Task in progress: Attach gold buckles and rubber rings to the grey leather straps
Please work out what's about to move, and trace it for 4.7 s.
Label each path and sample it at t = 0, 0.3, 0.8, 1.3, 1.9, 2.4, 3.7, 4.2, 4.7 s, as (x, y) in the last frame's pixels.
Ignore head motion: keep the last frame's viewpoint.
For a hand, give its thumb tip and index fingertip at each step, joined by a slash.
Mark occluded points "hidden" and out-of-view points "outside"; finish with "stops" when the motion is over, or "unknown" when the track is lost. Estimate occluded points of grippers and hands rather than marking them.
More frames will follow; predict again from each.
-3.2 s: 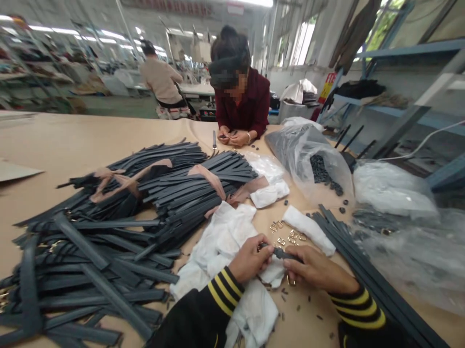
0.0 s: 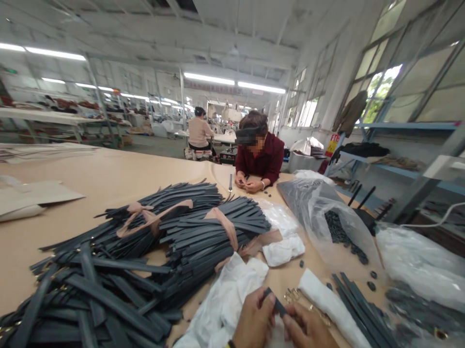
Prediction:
grey leather strap: (278, 306) (281, 310) (282, 313) (283, 311) (285, 313) (292, 326) hidden hidden (291, 308)
left hand: (276, 291)/(276, 307) (275, 290)/(276, 300) (284, 303)/(280, 309) (283, 298)/(284, 309) (277, 291)/(277, 300) (288, 311)/(287, 322) unknown
right hand: (279, 319)/(277, 326) (286, 318)/(282, 318) (284, 321)/(284, 331) (288, 308)/(295, 341) (292, 318)/(286, 323) (296, 327)/(299, 345) unknown

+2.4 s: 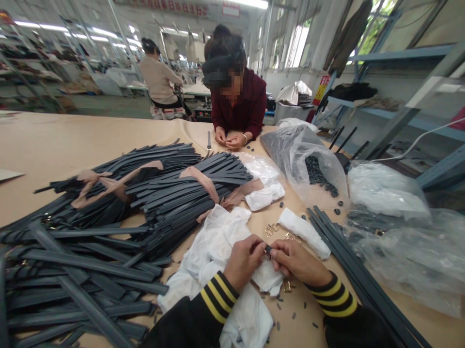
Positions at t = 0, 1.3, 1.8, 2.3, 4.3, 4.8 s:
grey leather strap: (268, 250) hidden hidden (268, 239) hidden hidden

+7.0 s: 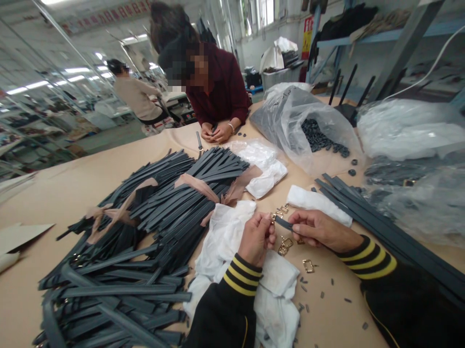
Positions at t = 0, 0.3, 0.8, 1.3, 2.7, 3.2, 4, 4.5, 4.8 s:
grey leather strap: (286, 225) (287, 226) (276, 224) (275, 224) (280, 223) (291, 237) (287, 235) (309, 222) (289, 217)
gold buckle: (273, 218) (275, 220) (277, 223) (279, 225) (285, 223) (290, 237) (285, 237) (276, 222) (272, 220)
dark rubber ring: (313, 189) (313, 189) (313, 189) (313, 189) (313, 189) (313, 189) (313, 189) (300, 199) (289, 207)
left hand: (272, 213)/(270, 223) (275, 219)/(272, 229) (287, 222)/(288, 234) (277, 218)/(280, 225) (277, 223)/(286, 223) (288, 233)/(285, 238) (289, 227)/(285, 236) (278, 219)/(277, 230) (273, 216)/(273, 226)

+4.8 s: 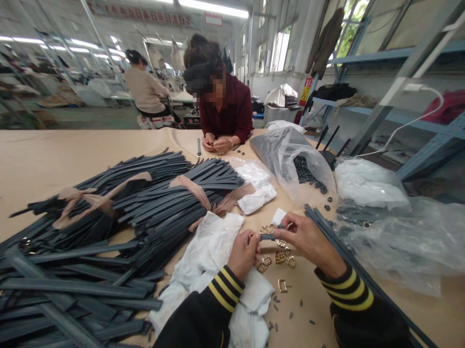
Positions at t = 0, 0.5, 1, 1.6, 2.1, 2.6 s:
grey leather strap: (275, 238) (271, 240) (270, 241) (269, 244) (270, 246) (277, 247)
dark rubber ring: (276, 228) (267, 238) (267, 240) (265, 240) (267, 242) (276, 247)
left hand: (261, 234)/(259, 244) (262, 237)/(260, 246) (264, 237)/(262, 247) (264, 237)/(265, 245) stops
right hand: (275, 230)/(284, 231) (269, 242)/(273, 246) (269, 241)/(271, 240) (267, 241)/(266, 238) (264, 244)/(266, 243) (282, 242)/(282, 248)

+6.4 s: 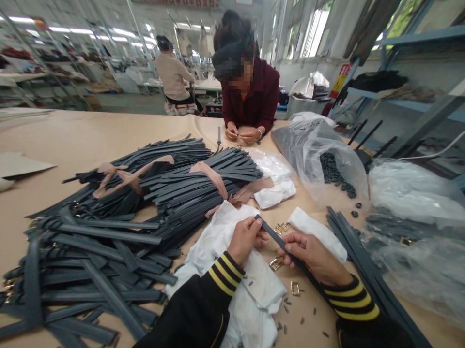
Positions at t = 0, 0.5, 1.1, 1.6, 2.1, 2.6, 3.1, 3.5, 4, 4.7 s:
grey leather strap: (283, 246) (283, 238) (318, 222) (303, 244) (282, 243) (282, 246) (285, 244) (284, 243) (290, 255) (298, 263)
left hand: (265, 219)/(264, 227) (263, 218)/(262, 224) (288, 257)/(292, 261) (278, 234)/(273, 241) (270, 227)/(270, 234) (273, 230)/(272, 235) (282, 241)/(284, 243) (279, 240)/(280, 242) (277, 229)/(274, 237) (275, 229)/(273, 233)
right hand: (284, 244)/(281, 246) (285, 243)/(281, 232) (327, 205)/(330, 203) (323, 249)/(321, 255) (288, 244)/(283, 244) (281, 248)/(281, 250) (283, 244)/(280, 244) (282, 241)/(281, 242) (285, 243)/(277, 241) (289, 243)/(281, 239)

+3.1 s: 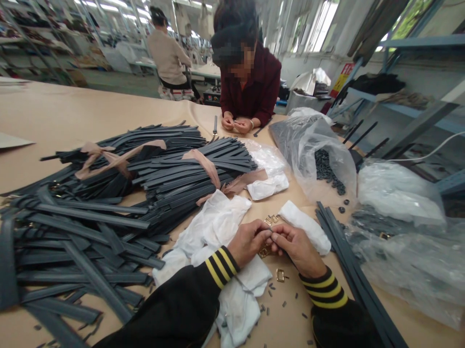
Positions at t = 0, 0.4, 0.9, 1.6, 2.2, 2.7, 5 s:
grey leather strap: (273, 234) (273, 233) (277, 244) (284, 252) (282, 249) (293, 256) (303, 222)
left hand: (270, 232)/(273, 233) (267, 230)/(269, 232) (266, 220)/(263, 227) (265, 220)/(262, 223) (264, 217)/(257, 225) (265, 217)/(259, 225) (323, 183)/(322, 180)
right hand: (271, 234)/(269, 234) (270, 231)/(269, 233) (273, 233)/(266, 231) (277, 233)/(270, 229) (277, 236)/(269, 242) (291, 226)/(281, 235) (303, 227)/(301, 233)

